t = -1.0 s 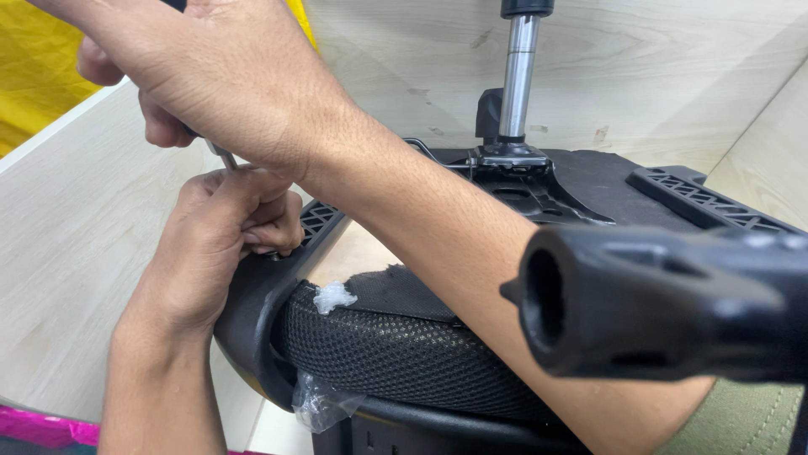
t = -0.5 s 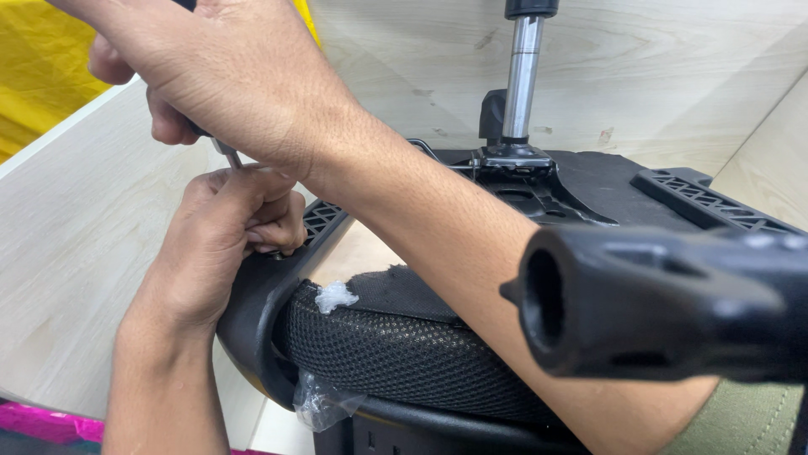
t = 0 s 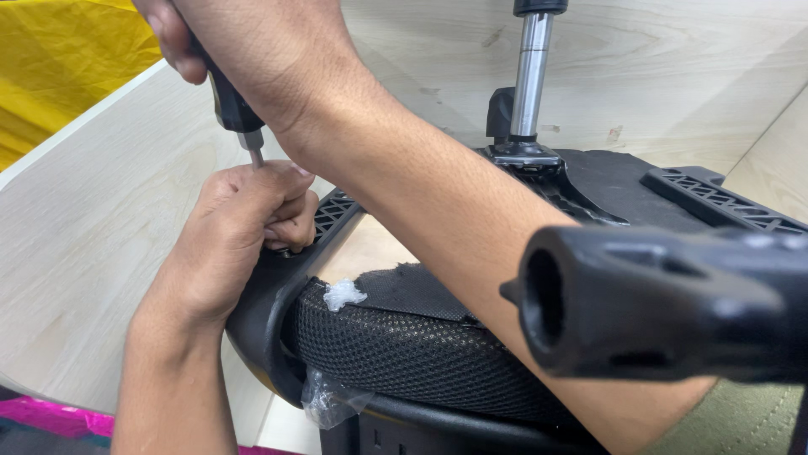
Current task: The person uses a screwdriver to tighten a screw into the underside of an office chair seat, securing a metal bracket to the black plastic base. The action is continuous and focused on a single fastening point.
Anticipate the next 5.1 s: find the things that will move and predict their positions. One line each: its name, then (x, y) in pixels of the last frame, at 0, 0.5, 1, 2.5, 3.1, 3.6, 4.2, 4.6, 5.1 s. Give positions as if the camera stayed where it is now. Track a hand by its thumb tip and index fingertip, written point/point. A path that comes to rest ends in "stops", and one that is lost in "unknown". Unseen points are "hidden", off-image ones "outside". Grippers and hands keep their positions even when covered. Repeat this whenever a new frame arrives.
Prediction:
black-handled screwdriver: (237, 111) (236, 116) (216, 110) (214, 98) (229, 94) (237, 104) (235, 99) (207, 94) (221, 95)
left hand: (298, 163)/(277, 226) (295, 169)/(275, 229) (284, 185)/(261, 246) (288, 182)/(267, 240) (291, 176)/(265, 237) (290, 171)/(266, 230) (288, 166)/(265, 226) (274, 164)/(262, 222) (284, 163)/(260, 226)
right hand: outside/(166, 41) outside/(158, 48) outside outside outside outside outside outside outside

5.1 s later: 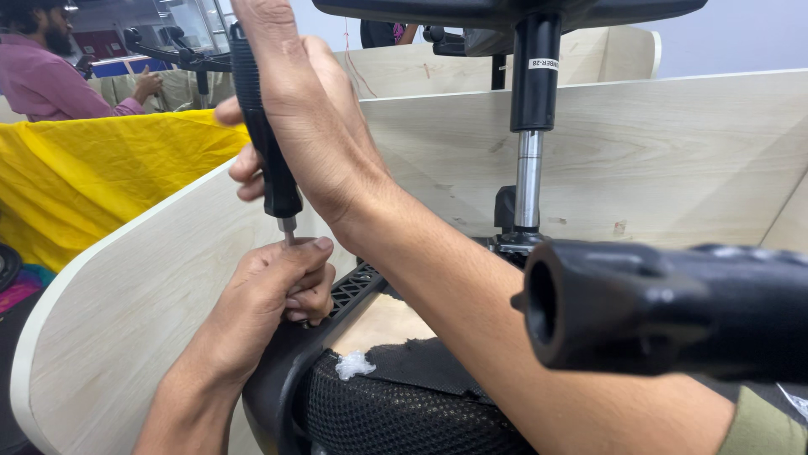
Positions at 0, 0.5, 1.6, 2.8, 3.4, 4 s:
black-handled screwdriver: (280, 190) (286, 191) (270, 181) (279, 189) (279, 207) (269, 203)
right hand: (272, 12)/(257, 76) outside/(218, 89) (165, 33)/(207, 100) (244, 25)/(221, 78) (200, 2)/(236, 131) (209, 31)/(235, 54)

